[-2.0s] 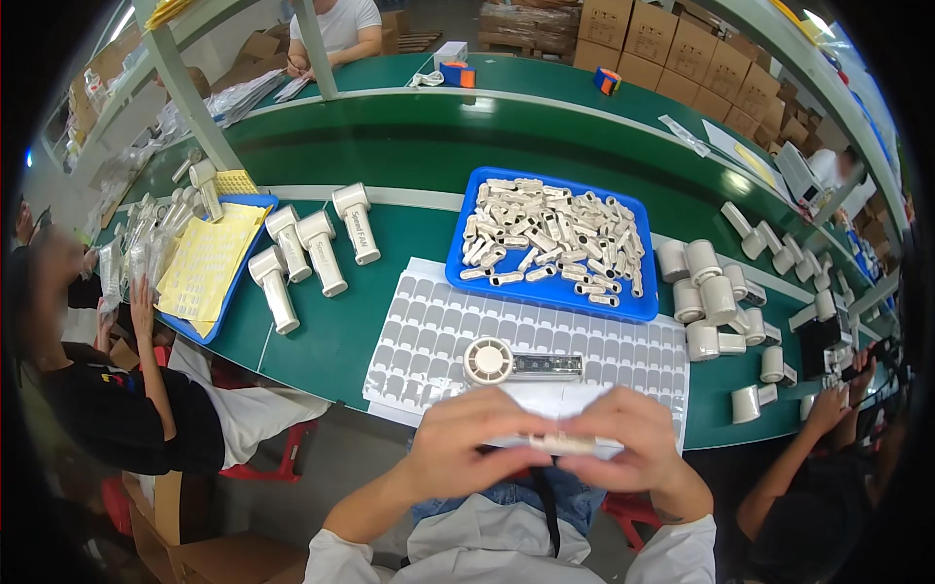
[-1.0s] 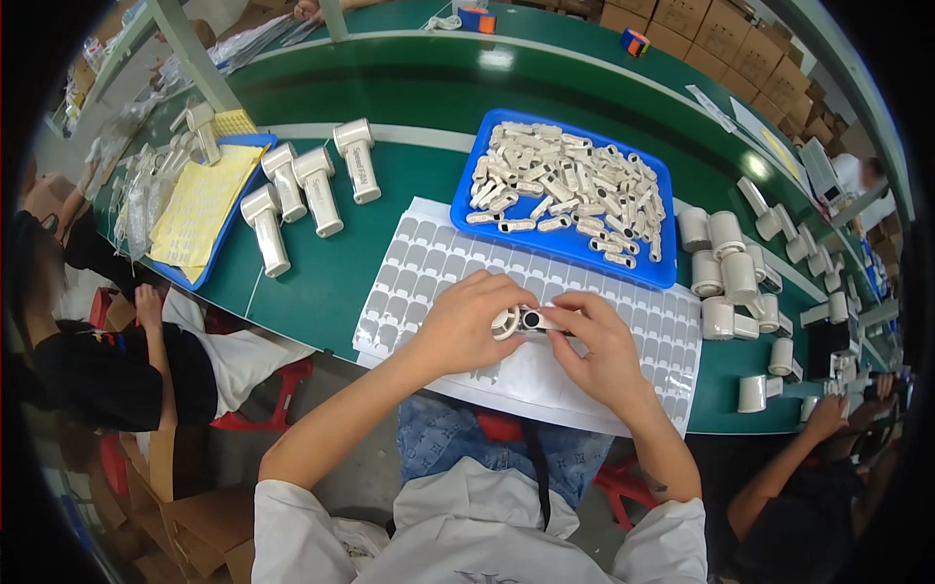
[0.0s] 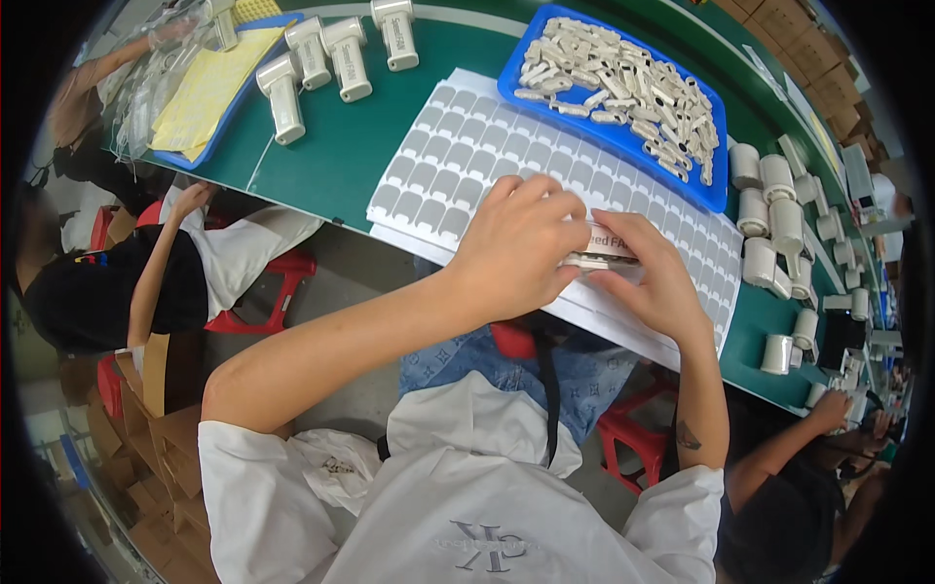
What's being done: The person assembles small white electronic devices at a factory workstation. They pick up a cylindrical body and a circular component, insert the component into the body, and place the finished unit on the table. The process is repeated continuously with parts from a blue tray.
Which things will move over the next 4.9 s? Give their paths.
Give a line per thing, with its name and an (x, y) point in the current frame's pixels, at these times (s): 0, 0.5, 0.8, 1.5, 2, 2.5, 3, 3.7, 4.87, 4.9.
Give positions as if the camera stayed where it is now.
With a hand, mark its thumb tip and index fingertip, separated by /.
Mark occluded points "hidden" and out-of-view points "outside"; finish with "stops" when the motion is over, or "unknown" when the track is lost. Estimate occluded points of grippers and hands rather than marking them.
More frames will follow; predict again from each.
white handheld fan: (581, 244) (581, 248) (576, 242) (518, 186) (499, 187) (527, 185) (524, 192) (504, 188) (608, 247) (605, 248)
small white cover piece with round hole: (587, 261) (583, 261) (580, 257) (503, 194) hidden hidden hidden hidden hidden hidden
left hand: (562, 267)/(585, 234) (567, 264)/(576, 230) (568, 268)/(578, 218) (528, 217)/(526, 157) (519, 182)/(513, 154) (561, 189)/(546, 155) (559, 191)/(543, 147) (505, 178)/(490, 143) (635, 291)/(632, 246) (636, 291)/(631, 246)
right hand: (599, 273)/(600, 216) (589, 277)/(592, 225) (600, 275)/(602, 216) (678, 319)/(683, 291) (666, 334)/(669, 318) (670, 335)/(673, 320) (671, 334)/(674, 317) (655, 333)/(662, 314) (633, 276)/(667, 210) (632, 277)/(665, 211)

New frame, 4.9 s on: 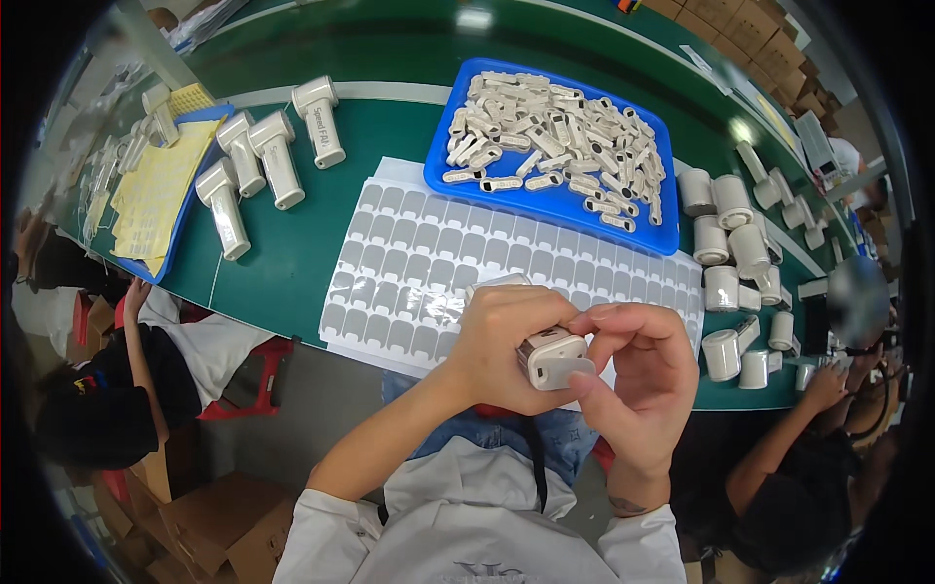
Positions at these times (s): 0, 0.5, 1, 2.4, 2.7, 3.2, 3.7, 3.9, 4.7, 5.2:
white handheld fan: (544, 350) (544, 351) (543, 351) (322, 287) (302, 253) (380, 69) (380, 114) (358, 121) stops
white handheld fan: hidden hidden hidden hidden hidden hidden (779, 318) (779, 318) (779, 318) (764, 304)
gray sticker: (565, 372) (566, 370) (567, 368) (334, 274) (294, 192) (390, 59) hidden hidden hidden hidden
left hand: (583, 377)/(573, 335) (587, 378)/(573, 335) (584, 374)/(572, 336) (364, 300)/(359, 243) (266, 214)/(327, 174) (392, 88)/(402, 48) (345, 169)/(385, 140) (338, 179)/(366, 151) (393, 270)/(388, 238) (349, 269)/(340, 249)
right hand: (569, 380)/(597, 316) (566, 381)/(595, 317) (566, 378)/(596, 316) (621, 348)/(615, 329) (633, 361)/(629, 345) (678, 384)/(676, 373) (682, 387)/(682, 377) (680, 381)/(682, 369) (725, 358)/(749, 329) (752, 325)/(773, 288)

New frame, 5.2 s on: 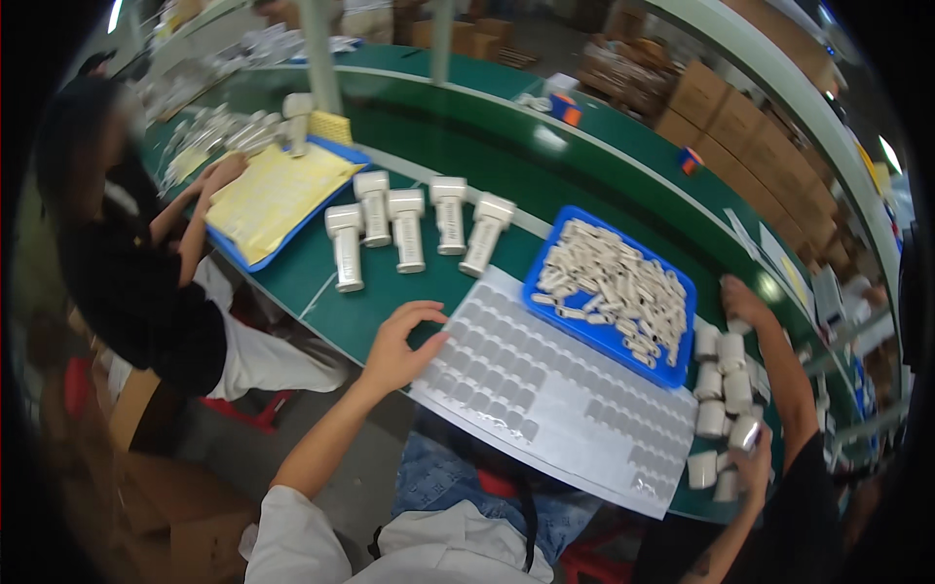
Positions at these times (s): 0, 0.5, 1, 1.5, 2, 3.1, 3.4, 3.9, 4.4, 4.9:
white handheld fan: (747, 432) (710, 462) (538, 388) (572, 407) (578, 390) (589, 387) (587, 383) (576, 384) (574, 429) (572, 430)
small white cover piece with round hole: hidden hidden hidden (596, 307) (620, 377) (576, 395) (575, 393) (574, 392) (567, 433) (569, 427)
left hand: (445, 339)/(443, 321) (455, 344)/(454, 330) (549, 407)/(534, 355) (596, 424)/(597, 371) (542, 410)/(565, 358) (550, 409)/(576, 377) (553, 407)/(573, 382) (552, 405)/(572, 384) (553, 432)/(567, 414) (556, 428)/(565, 402)
right hand: (736, 454)/(759, 424) (679, 478)/(734, 438) (591, 361)/(594, 319) (594, 316)/(595, 303) (620, 388)/(624, 372) (583, 411)/(590, 389) (583, 410)/(586, 390) (584, 411)/(583, 389) (569, 443)/(580, 403) (566, 436)/(577, 400)

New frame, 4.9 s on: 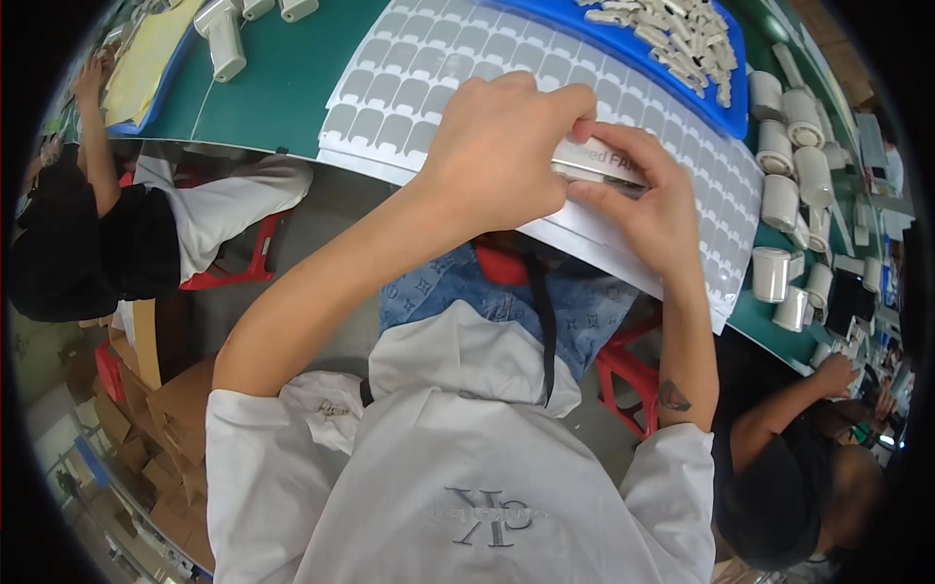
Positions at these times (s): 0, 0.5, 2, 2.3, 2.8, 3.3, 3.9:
white handheld fan: (581, 161) (482, 35) (534, 111) (577, 81) (642, 183) (632, 184) (633, 184)
small white cover piece with round hole: (580, 175) (475, 5) hidden hidden hidden hidden hidden
gray sticker: hidden hidden hidden hidden (753, 223) (688, 199) (678, 200)
left hand: (560, 178)/(568, 132) (530, 42)/outside (588, 116)/(577, 86) (621, 118)/(617, 66) (656, 215)/(686, 175) (664, 223)/(669, 174) (670, 225)/(666, 174)
right hand: (578, 191)/(588, 133) (671, 204)/(678, 171) (653, 185)/(662, 174) (694, 217)/(706, 208) (756, 235)/(801, 166) (683, 218)/(732, 156) (669, 216)/(718, 154)

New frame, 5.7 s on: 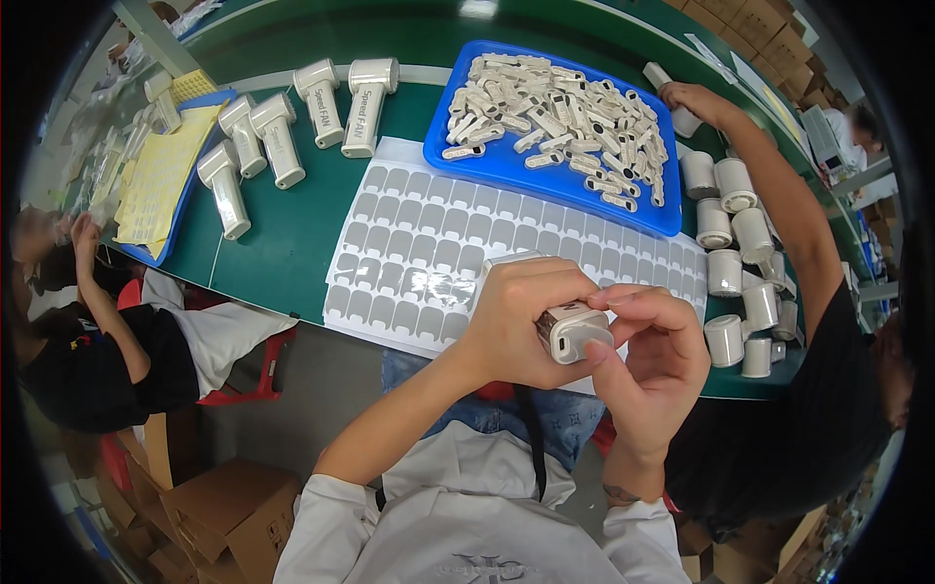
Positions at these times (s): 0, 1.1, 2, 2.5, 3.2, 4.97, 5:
white handheld fan: (567, 327) (530, 294) (208, 233) stops
white handheld fan: (760, 302) (760, 302) (760, 302) (760, 302) (754, 306) (557, 278) (565, 278)
gray sticker: (589, 342) (544, 289) hidden hidden hidden hidden hidden
left hand: (599, 348)/(591, 311) (552, 316)/(542, 282) (263, 264)/(224, 234) (229, 272)/(221, 261) (338, 233)/(332, 226) (516, 292)/(524, 214) (537, 300)/(547, 223)
right hand: (584, 348)/(615, 300) (632, 290)/(615, 271) (646, 332)/(643, 322) (723, 354)/(725, 347) (741, 325)/(761, 307) (617, 239)/(611, 222) (618, 253)/(613, 232)

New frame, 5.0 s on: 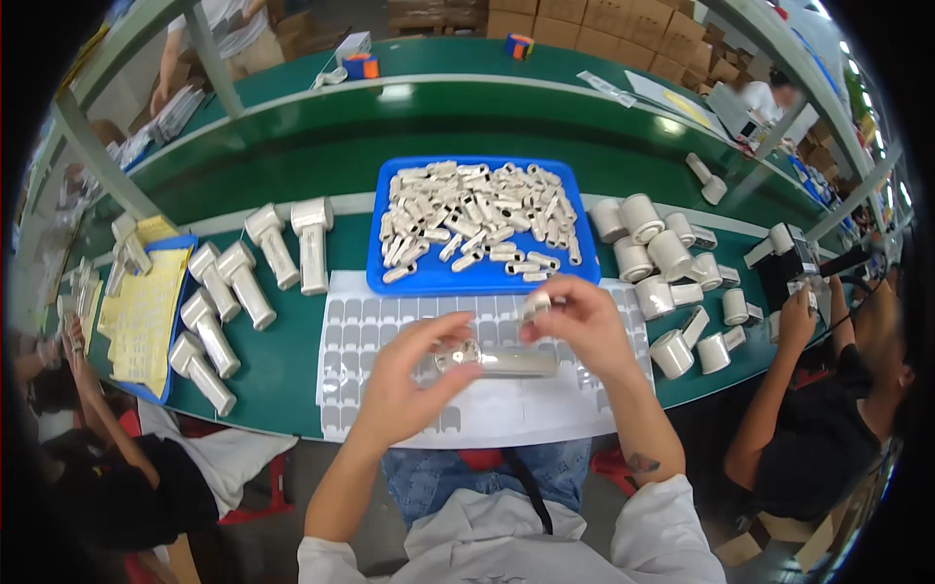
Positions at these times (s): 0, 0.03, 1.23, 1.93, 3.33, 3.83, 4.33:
white handheld fan: (494, 361) (499, 360) (499, 346) (494, 364) (512, 356) (527, 372) (522, 382)
small white cover piece with round hole: (535, 307) (536, 322) (568, 355) (559, 363) (520, 350) (531, 380) (525, 393)
left hand: (465, 380)/(454, 319) (481, 383)/(473, 323) (463, 368)/(445, 308) (481, 351)/(459, 333) (504, 365)/(508, 342) (509, 392)/(518, 371) (508, 390)/(515, 367)
right hand: (535, 314)/(528, 301) (537, 327)/(530, 310) (573, 374)/(563, 354) (569, 376)/(565, 357) (541, 360)/(527, 340) (537, 385)/(528, 344) (529, 398)/(521, 358)

